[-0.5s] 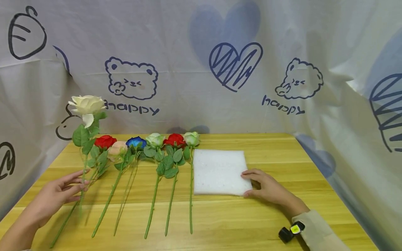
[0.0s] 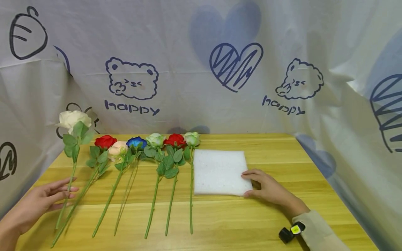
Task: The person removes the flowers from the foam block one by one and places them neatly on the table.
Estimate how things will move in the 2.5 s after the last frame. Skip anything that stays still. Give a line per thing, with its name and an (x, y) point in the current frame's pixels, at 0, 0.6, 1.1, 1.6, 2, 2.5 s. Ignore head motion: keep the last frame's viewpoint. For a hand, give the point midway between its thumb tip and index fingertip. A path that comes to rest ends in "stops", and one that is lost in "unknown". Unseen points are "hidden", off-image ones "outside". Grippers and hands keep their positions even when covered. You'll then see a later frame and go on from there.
white rose with leafy green stem: (74, 167) (65, 177) (69, 182) (72, 184) (74, 186) (75, 185)
left hand: (77, 182) (64, 192) (67, 195) (72, 193) (76, 194) (76, 189)

